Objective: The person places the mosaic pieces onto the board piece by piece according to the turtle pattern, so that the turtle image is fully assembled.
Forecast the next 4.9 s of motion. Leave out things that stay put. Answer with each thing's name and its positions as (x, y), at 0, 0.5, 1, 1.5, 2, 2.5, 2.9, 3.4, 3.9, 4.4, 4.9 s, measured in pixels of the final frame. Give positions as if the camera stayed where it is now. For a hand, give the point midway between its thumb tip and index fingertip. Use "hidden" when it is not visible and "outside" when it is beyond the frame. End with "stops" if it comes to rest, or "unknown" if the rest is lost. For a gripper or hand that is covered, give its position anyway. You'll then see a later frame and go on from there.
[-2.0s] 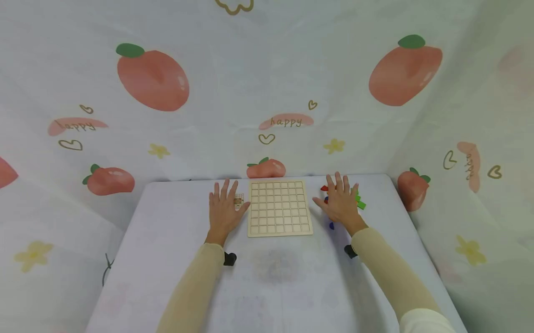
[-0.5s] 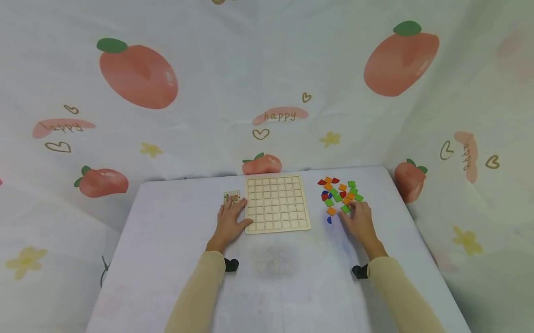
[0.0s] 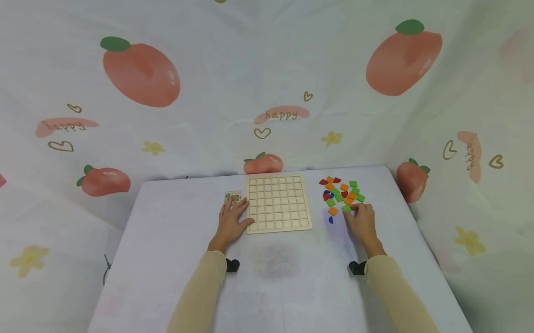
green square tile: (346, 208) (346, 206) (332, 199) (309, 194) (286, 193) (272, 193) (261, 192) (254, 194) stops
right hand: (347, 211) (347, 208) (331, 200) (307, 196) (284, 195) (268, 194) (257, 193) (251, 194) (249, 195) (256, 191) (265, 189)

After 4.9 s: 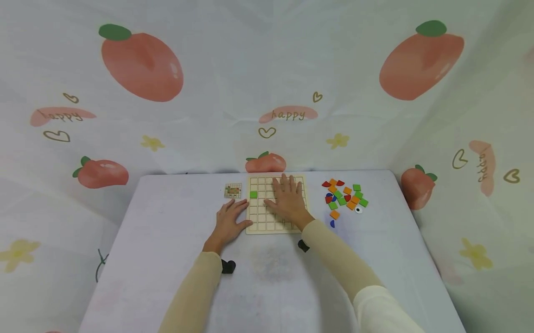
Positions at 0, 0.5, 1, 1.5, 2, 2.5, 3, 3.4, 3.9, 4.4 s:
red quarter-circle tile: (328, 200) (328, 200) (328, 200) (328, 200) (328, 200) (328, 197) (327, 196) (317, 197) (307, 193) (292, 189)
right hand: (267, 189) (286, 191) unknown

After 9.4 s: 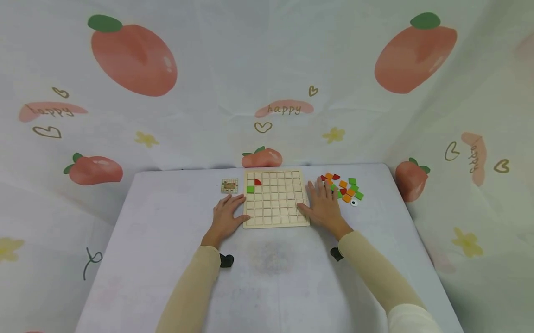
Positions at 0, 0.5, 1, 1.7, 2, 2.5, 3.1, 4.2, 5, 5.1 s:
orange square tile: (331, 208) (331, 208) (331, 208) (330, 205) (325, 200) (303, 193) (278, 191) (258, 189) stops

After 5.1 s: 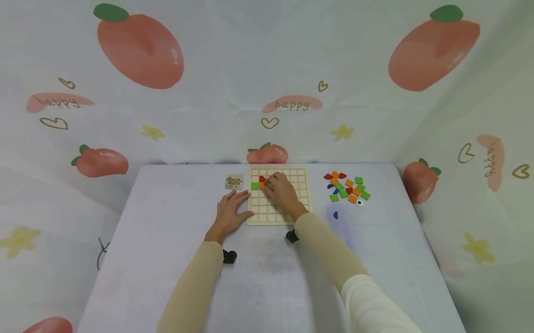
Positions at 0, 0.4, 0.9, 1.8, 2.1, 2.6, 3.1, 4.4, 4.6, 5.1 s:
green square tile: (334, 197) (334, 197) (334, 197) hidden hidden (335, 198) (334, 197) (281, 189) (275, 190) (265, 192)
right hand: (262, 186) (267, 183) (280, 185) (313, 192) (324, 193) (332, 196) (332, 195) (277, 189) (271, 191) (260, 194)

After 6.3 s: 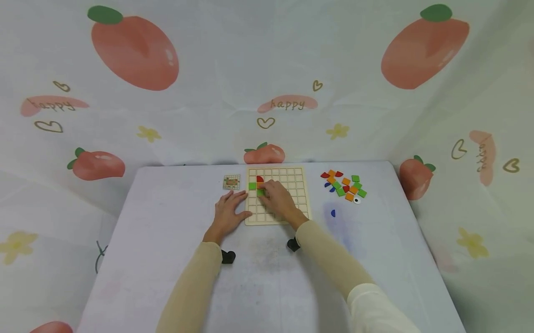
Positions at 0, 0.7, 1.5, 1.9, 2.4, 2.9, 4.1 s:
right hand: (257, 193) (273, 193) (303, 190) (315, 190) (333, 192) (341, 193) (331, 193)

